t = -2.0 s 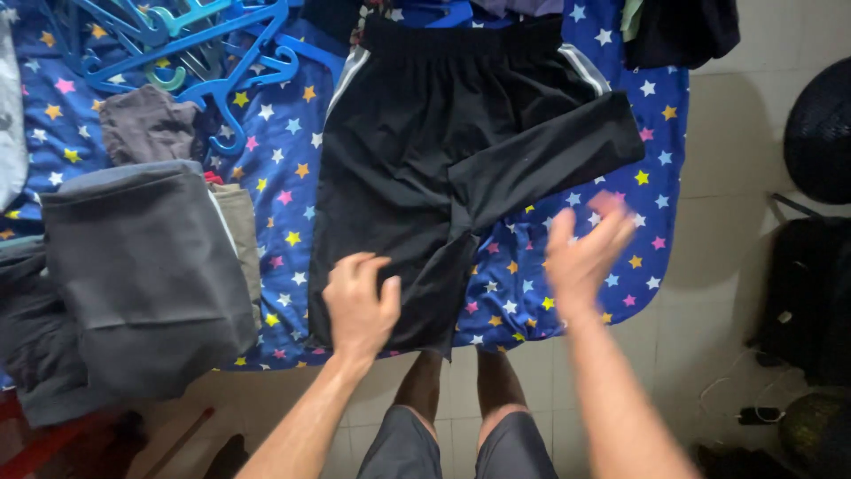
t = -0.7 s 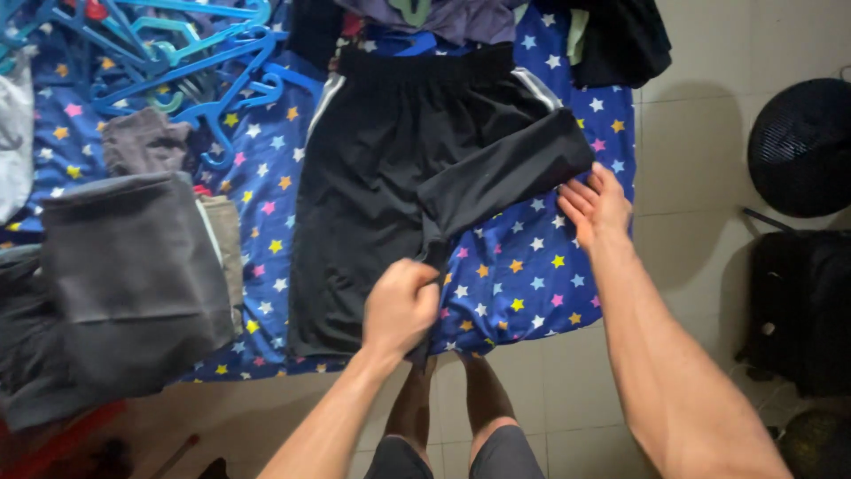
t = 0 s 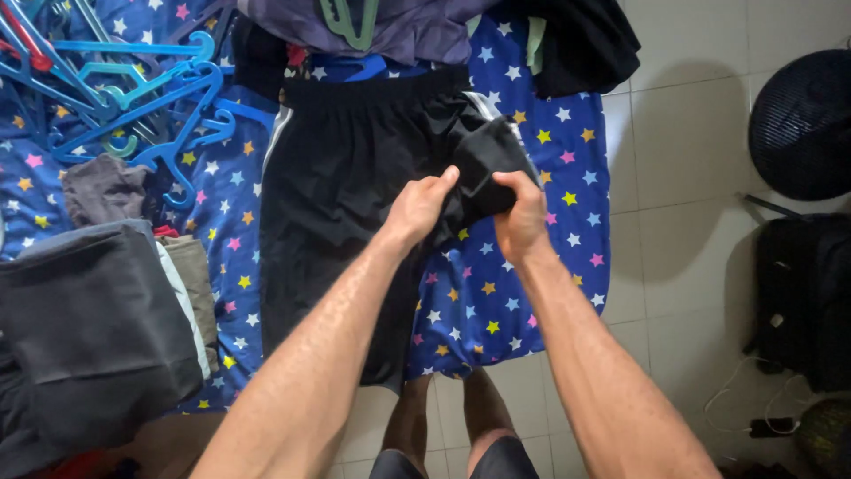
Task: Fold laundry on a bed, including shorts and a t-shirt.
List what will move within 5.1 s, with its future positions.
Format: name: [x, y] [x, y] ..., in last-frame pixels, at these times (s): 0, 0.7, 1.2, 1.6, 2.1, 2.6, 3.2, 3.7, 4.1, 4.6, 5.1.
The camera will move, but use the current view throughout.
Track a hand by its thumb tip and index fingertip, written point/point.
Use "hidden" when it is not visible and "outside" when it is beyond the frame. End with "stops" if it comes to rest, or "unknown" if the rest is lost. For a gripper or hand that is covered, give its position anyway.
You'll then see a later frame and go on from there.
black shorts with white stripes: [372, 200] [335, 241] [318, 247] [316, 248] [313, 252] [320, 257] [338, 264] [322, 240] [316, 242] [311, 241] [309, 229]
left hand: [455, 172]/[452, 193] [301, 158]/[339, 198] [278, 182]/[283, 173] [267, 208]/[246, 213] [258, 217]/[252, 210] [273, 340]/[253, 335] [255, 388]/[270, 363] [257, 325]/[259, 314] [256, 303]/[236, 307] [281, 361]/[287, 307] [262, 296]/[268, 288]
right hand: [502, 173]/[492, 162] [305, 250]/[312, 215] [253, 265]/[256, 230] [281, 113]/[306, 98] [258, 136]/[248, 92] [370, 331]/[378, 325] [406, 360]/[426, 362] [398, 332]/[400, 330] [393, 307]/[410, 316] [341, 361]/[314, 326] [338, 298]/[343, 288]

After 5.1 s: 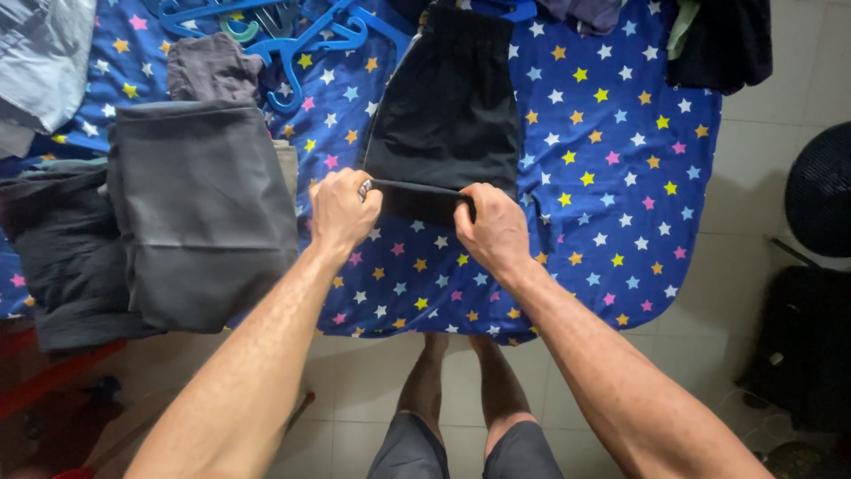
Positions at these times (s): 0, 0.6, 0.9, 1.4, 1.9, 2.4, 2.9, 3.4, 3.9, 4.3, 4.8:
black shorts with white stripes: [445, 126] [442, 117] [444, 110] [443, 103] [493, 119] [498, 114] [506, 96] [506, 92] [498, 88] [512, 96] [467, 81]
left hand: [371, 190]/[372, 186] [353, 174]/[356, 176] [351, 175]/[354, 176] [349, 183]/[355, 179] [354, 183]/[361, 182] [352, 173]/[355, 171] [360, 92]/[363, 87] [371, 77]/[357, 81] [455, 132]/[448, 132] [494, 161]/[484, 107] [490, 181]/[484, 145]
right hand: [461, 202]/[464, 195] [455, 190]/[460, 185] [415, 159]/[402, 146] [368, 109]/[396, 117] [625, 173]/[633, 164] [465, 190]/[468, 172] [501, 125]/[506, 121] [511, 113]/[526, 118] [617, 133]/[631, 128] [614, 161]/[618, 162] [514, 95]/[524, 87]

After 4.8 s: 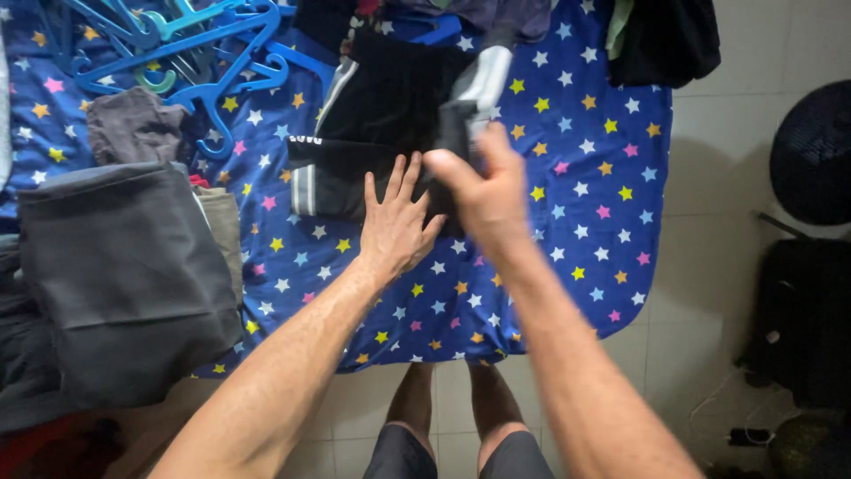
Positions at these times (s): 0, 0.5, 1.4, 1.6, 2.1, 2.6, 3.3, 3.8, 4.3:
black shorts with white stripes: [396, 130] [387, 136] [376, 139] [378, 144] [394, 192] [430, 276] [519, 341] [514, 241] [544, 253]
left hand: [442, 220]/[432, 183] [391, 259]/[389, 250] [296, 171]/[300, 173] [307, 165]/[308, 171] [331, 239]/[347, 230] [375, 330]/[389, 296] [458, 356]/[444, 334] [466, 228]/[428, 208] [491, 255]/[502, 218]
right hand: [434, 156]/[448, 141] [307, 194]/[312, 174] [421, 179]/[421, 178] [426, 180]/[421, 175] [449, 212]/[437, 207] [497, 304]/[483, 292] [582, 360]/[580, 319] [569, 224]/[583, 209] [565, 233]/[579, 195]

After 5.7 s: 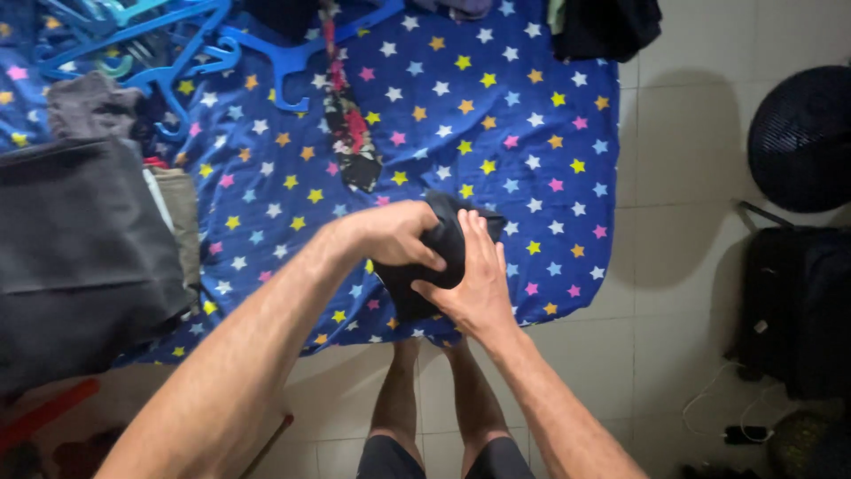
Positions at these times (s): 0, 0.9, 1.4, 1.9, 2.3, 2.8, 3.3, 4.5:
black shorts with white stripes: [432, 259] [283, 328] outside outside outside stops
purple patterned t-shirt: [459, 7] [459, 7] [459, 7] [459, 7] [459, 7] [459, 7] [459, 7] outside
left hand: [433, 268]/[420, 249] [264, 338]/[281, 312] outside outside outside outside [368, 207]/[353, 169] outside
right hand: [419, 285]/[464, 215] [275, 318]/[284, 304] [329, 287]/[332, 295] [376, 311]/[384, 321] [367, 302]/[372, 311] [374, 298]/[376, 307] [408, 199]/[415, 173] [427, 141]/[464, 48]

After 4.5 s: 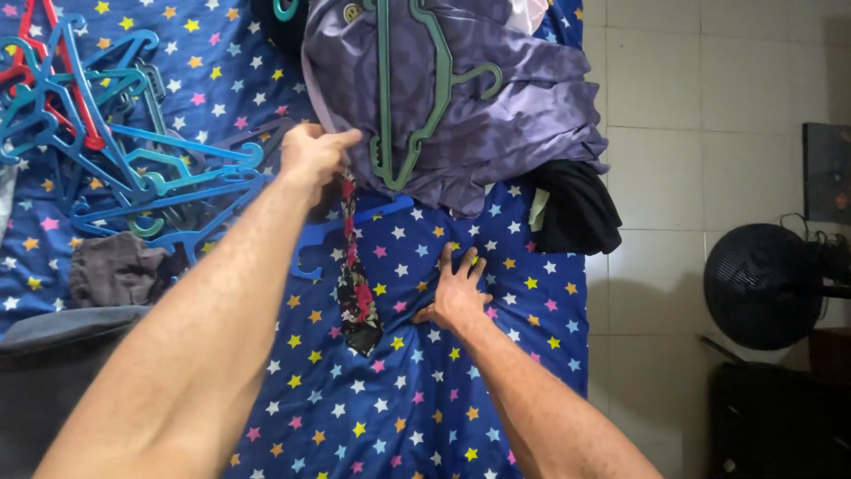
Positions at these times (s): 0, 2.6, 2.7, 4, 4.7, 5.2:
purple patterned t-shirt: [452, 100] hidden hidden outside outside outside
right hand: [416, 321]/[451, 242] outside outside outside unknown

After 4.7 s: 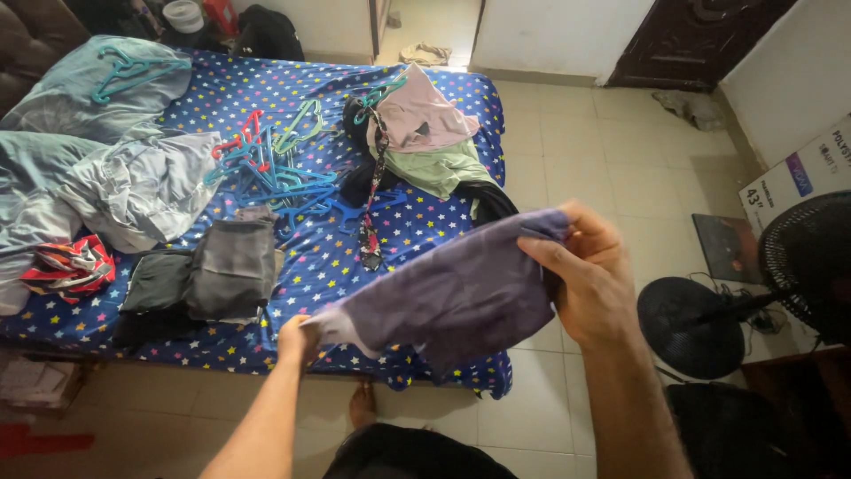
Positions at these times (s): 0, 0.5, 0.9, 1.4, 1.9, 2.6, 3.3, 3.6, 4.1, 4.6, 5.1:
purple patterned t-shirt: [445, 295] [452, 307] [460, 331] [413, 339] [384, 318] [395, 393] [376, 363] [376, 326] [396, 242] [390, 264] [377, 386]
left hand: [314, 322]/[312, 321] [253, 318]/[261, 332] [292, 337]/[300, 325] [444, 270]/[438, 275] [347, 246]/[329, 267] [294, 421]/[282, 435] [247, 327]/[250, 319] [255, 296]/[256, 295] [322, 180]/[320, 186] [320, 229]/[317, 228] [270, 344]/[273, 348]
right hand: [533, 239]/[543, 230] [620, 244]/[617, 229] [646, 268]/[653, 249] [443, 338]/[451, 301] [476, 312]/[478, 309] [523, 433]/[510, 427] [517, 412]/[508, 391] [518, 368]/[510, 352] [516, 237]/[517, 228] [482, 270]/[485, 262] outside

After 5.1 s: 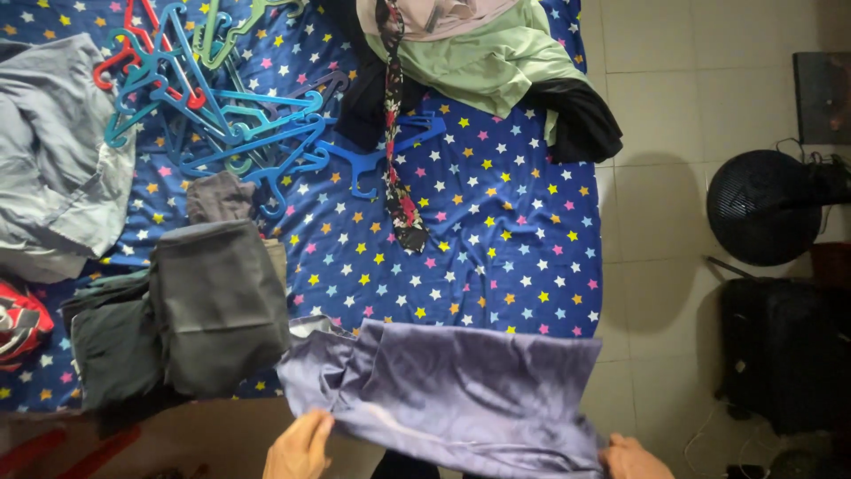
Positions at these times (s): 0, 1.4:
purple patterned t-shirt: [452, 397] outside
left hand: [331, 421]/[333, 418] outside
right hand: [610, 464]/[606, 459] outside

